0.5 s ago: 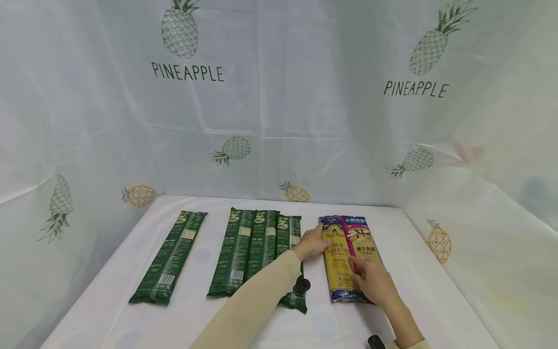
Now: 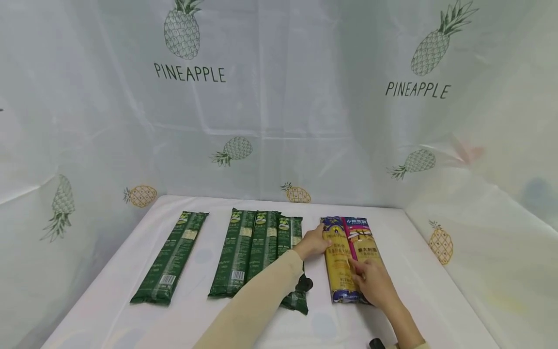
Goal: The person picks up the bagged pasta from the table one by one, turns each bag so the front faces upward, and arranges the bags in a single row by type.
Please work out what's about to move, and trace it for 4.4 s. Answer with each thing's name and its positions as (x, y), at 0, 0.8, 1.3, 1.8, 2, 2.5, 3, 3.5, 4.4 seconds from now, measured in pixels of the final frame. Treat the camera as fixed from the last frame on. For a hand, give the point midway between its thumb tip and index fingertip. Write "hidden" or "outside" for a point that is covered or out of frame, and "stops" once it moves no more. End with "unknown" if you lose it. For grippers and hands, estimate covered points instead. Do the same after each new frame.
green pasta bag with red label: (292, 262) (292, 262) (292, 262) (292, 262) (291, 262) (291, 262) (291, 259) (288, 245) (292, 242)
left hand: (331, 233) (315, 229) (289, 224) (288, 228) (289, 229) (291, 231) (290, 226) (287, 207) (287, 207)
right hand: (354, 271) (344, 275) (310, 273) (295, 276) (294, 277) (294, 276) (295, 273) (293, 261) (301, 256)

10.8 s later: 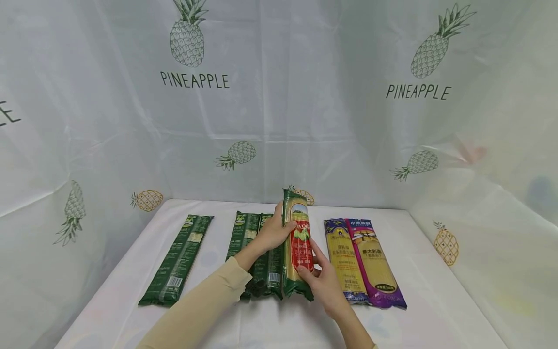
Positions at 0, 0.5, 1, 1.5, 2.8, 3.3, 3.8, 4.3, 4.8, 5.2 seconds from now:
green pasta bag with red label: (297, 244) (296, 245) (296, 250) (298, 252) (318, 260) stops
left hand: (289, 212) (286, 212) (287, 215) (291, 217) (312, 230) (312, 231) (308, 232) (306, 231) (305, 229) (303, 229)
right hand: (305, 255) (308, 252) (308, 256) (308, 259) (328, 265) stops

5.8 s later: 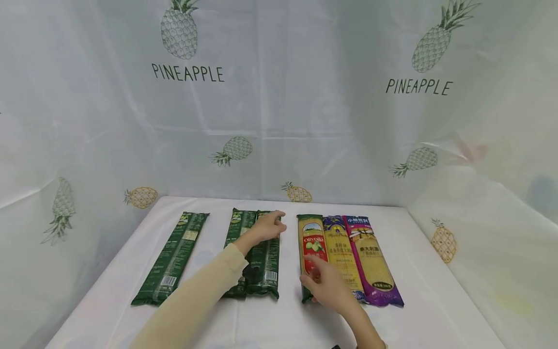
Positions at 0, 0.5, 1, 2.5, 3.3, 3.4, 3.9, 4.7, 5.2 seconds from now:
green pasta bag with red label: (265, 253) (265, 253) (265, 253) (273, 243) (279, 242) stops
left hand: (288, 223) (263, 224) (265, 226) (273, 212) (277, 213) stops
right hand: (301, 271) (279, 269) (268, 267) (279, 260) (288, 256) (288, 256) (289, 256) (294, 253) (293, 253)

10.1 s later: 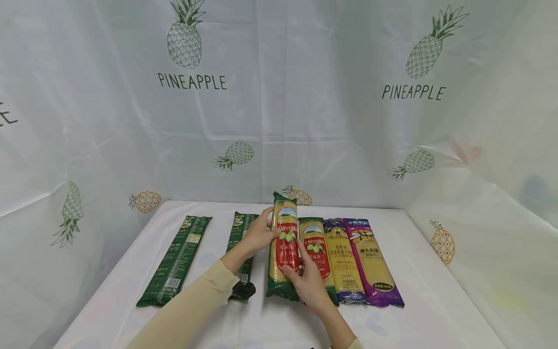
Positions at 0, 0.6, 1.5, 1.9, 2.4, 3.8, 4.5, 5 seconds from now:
green pasta bag with red label: (284, 245) (280, 246) (282, 247) (281, 247) (283, 252) (285, 258) stops
left hand: (279, 219) (274, 220) (276, 220) (274, 221) (276, 227) (279, 235) stops
right hand: (291, 254) (293, 257) (292, 257) (290, 257) (293, 259) (293, 267) stops

